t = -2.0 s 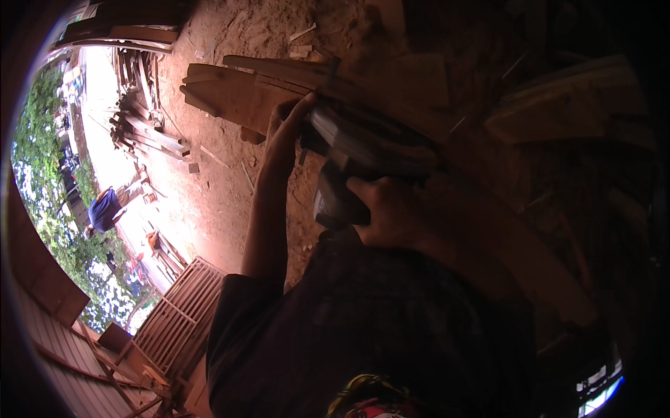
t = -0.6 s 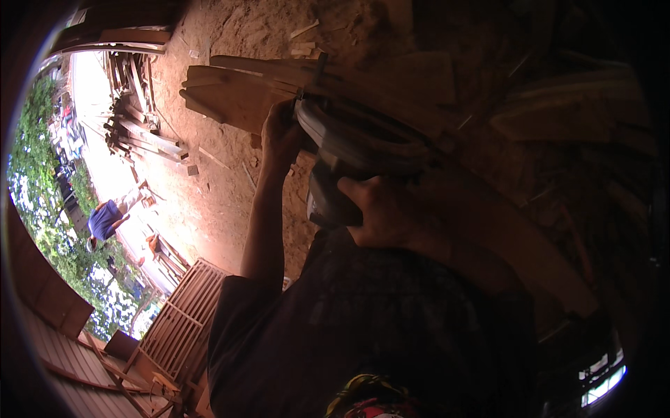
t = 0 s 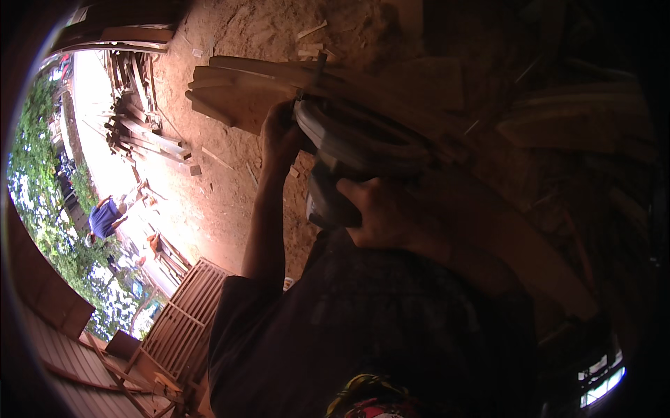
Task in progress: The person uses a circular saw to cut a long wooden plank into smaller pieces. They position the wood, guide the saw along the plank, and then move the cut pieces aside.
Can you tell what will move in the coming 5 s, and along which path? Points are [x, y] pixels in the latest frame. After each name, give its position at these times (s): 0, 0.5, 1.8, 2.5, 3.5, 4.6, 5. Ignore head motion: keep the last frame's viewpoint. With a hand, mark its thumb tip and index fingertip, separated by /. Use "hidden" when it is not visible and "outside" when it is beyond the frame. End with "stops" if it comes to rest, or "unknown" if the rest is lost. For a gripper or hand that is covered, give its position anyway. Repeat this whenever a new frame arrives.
blue and silver circular saw: [350, 155] [333, 149] [275, 128] [228, 146] [556, 290] [546, 255] [545, 250]
long thin wooden offcut strip: hidden hidden [255, 70] [201, 89] [546, 147] [518, 176] [518, 176]
left hand: [305, 117]/[298, 104] [293, 112]/[286, 99] [246, 103]/[245, 91] [165, 135]/[160, 118] [420, 208]/[408, 176] [435, 188]/[426, 168] [382, 162]/[377, 159]
right hand: [349, 218]/[345, 196] [335, 213]/[332, 192] [279, 187]/[275, 167] [239, 221]/[234, 196] [537, 287]/[549, 270] [546, 278]/[554, 265] [545, 276]/[555, 261]

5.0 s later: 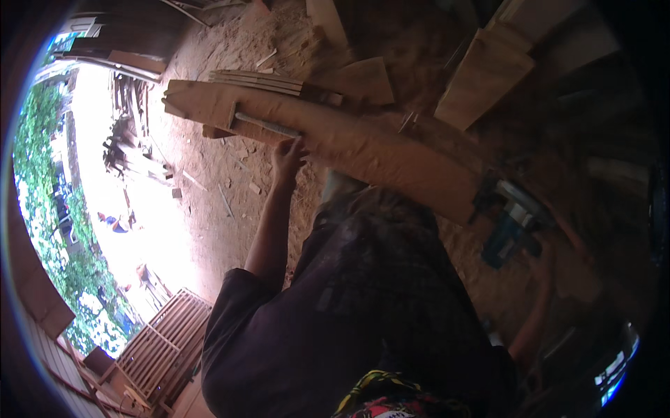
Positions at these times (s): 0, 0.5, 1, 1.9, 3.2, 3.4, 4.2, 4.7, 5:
hammer with dark grip: [262, 123] [249, 121] [216, 115] [379, 23] [376, 69] [375, 73] [377, 14] [347, 130] [335, 177]
small wooden wedge block: hidden hidden hidden hidden hidden hidden hidden [321, 89] [286, 98]
left hand: [299, 137]/[299, 140] [285, 124]/[289, 128] [270, 140]/[273, 135] [329, 119]/[342, 104] [330, 122]/[336, 111] [330, 118]/[336, 109] [327, 115]/[339, 100] [309, 102]/[320, 89] [274, 119]/[285, 104]
right hand: [524, 254]/[533, 235] [470, 191]/[480, 180] [268, 143]/[276, 127] [400, 71]/[406, 61] [381, 107]/[381, 112] [378, 111]/[377, 115] [388, 81]/[390, 73] [385, 175]/[395, 164] [393, 195]/[408, 184]

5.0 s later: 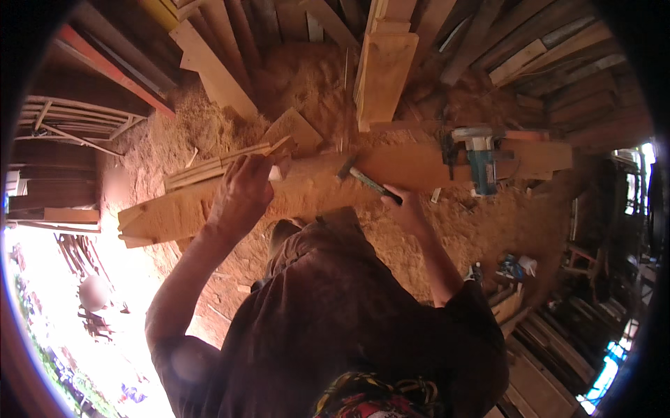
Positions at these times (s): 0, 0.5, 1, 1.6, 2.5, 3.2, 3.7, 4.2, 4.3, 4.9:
stack of cut wooden boards: [215, 168] [215, 168] [215, 168] [215, 168] [226, 172] [175, 184] [101, 108] [340, 23] [391, 35] [393, 93]
small wooden wedge block: [277, 149] [271, 178] [278, 170] [272, 176] [261, 197] stops
left hand: [265, 182]/[270, 162] [256, 215]/[259, 200] [282, 201]/[278, 181] [265, 219]/[264, 191] [235, 184]/[237, 158] [111, 220]/[116, 155] unknown
right hand: [384, 200]/[387, 184] [387, 191]/[392, 178] [386, 195]/[394, 178] [380, 198]/[385, 187] [382, 190]/[384, 196] [246, 180]/[231, 145] [230, 129]/[209, 75] [396, 64]/[395, 43] [400, 60]/[400, 41] [409, 97]/[407, 83]

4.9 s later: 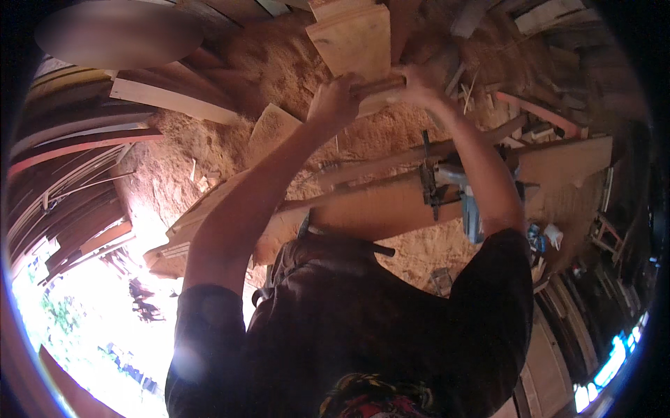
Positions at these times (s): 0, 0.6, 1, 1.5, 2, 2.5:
stack of cut wooden boards: [368, 94] [363, 61] stops
stack of wooden boards: [204, 214] [230, 200] [221, 206] [231, 206] [224, 211] [234, 203]
left hand: [364, 100]/[355, 78] [256, 184]/[244, 170] [211, 232]/[193, 219] [202, 247]/[177, 226] [190, 237]/[173, 224] [201, 231]/[189, 218]
right hand: [389, 97]/[387, 73] [388, 62]/[398, 40] [341, 139]/[342, 119] [285, 246]/[290, 233] [230, 243]/[225, 223] [227, 229]/[218, 207]

